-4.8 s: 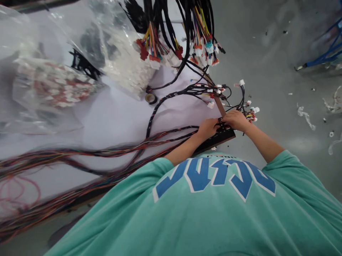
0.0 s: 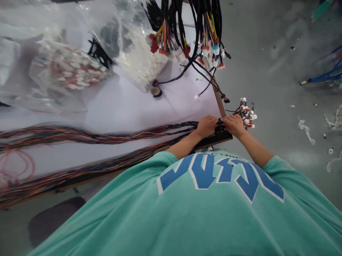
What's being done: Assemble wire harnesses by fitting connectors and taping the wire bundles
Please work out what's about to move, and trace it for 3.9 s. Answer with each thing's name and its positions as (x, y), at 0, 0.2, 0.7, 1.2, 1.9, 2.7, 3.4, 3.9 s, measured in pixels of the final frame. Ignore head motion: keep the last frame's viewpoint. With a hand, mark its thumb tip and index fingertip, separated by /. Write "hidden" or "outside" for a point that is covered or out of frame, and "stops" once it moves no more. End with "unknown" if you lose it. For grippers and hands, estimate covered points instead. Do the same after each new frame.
long multicolored wire harness with taped branches: (115, 139) (112, 140) (115, 138) (115, 137) (116, 135) (115, 138) (120, 133) (119, 134)

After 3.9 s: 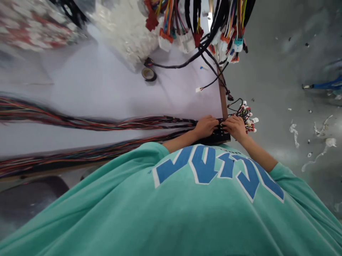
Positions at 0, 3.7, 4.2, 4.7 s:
long multicolored wire harness with taped branches: (102, 125) outside outside outside
long multicolored wire harness: (96, 154) outside outside outside
left hand: (216, 127)/(216, 127) outside outside unknown
right hand: (222, 126)/(220, 124) outside outside outside

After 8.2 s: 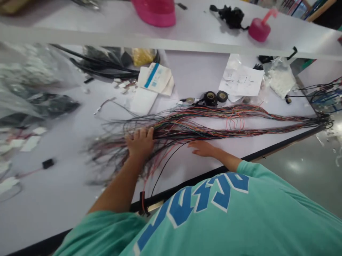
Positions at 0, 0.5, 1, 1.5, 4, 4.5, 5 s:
long multicolored wire harness with taped branches: (219, 112) (212, 112) (211, 110) (220, 109) hidden hidden hidden
long multicolored wire harness: (219, 134) (210, 125) (216, 118) (221, 125) hidden hidden hidden
left hand: (153, 139)/(150, 130) (166, 146)/(161, 131) (156, 157)/(146, 141) (111, 136)/(113, 129) unknown
right hand: (194, 152)/(186, 148) (225, 133)/(225, 127) (239, 150)/(235, 147) (202, 150)/(196, 146) unknown

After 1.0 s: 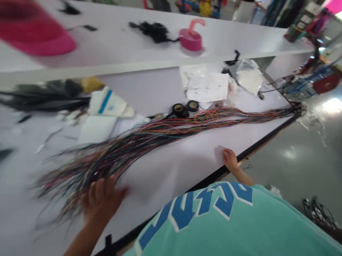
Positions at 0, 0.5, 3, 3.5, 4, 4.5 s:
long multicolored wire harness with taped branches: (184, 121) (193, 118) hidden hidden hidden hidden
long multicolored wire harness: (184, 129) (198, 133) hidden hidden hidden hidden
left hand: (124, 188)/(105, 174) (59, 179)/(63, 169) unknown
right hand: (223, 155)/(219, 152) (183, 165)/(177, 162) unknown

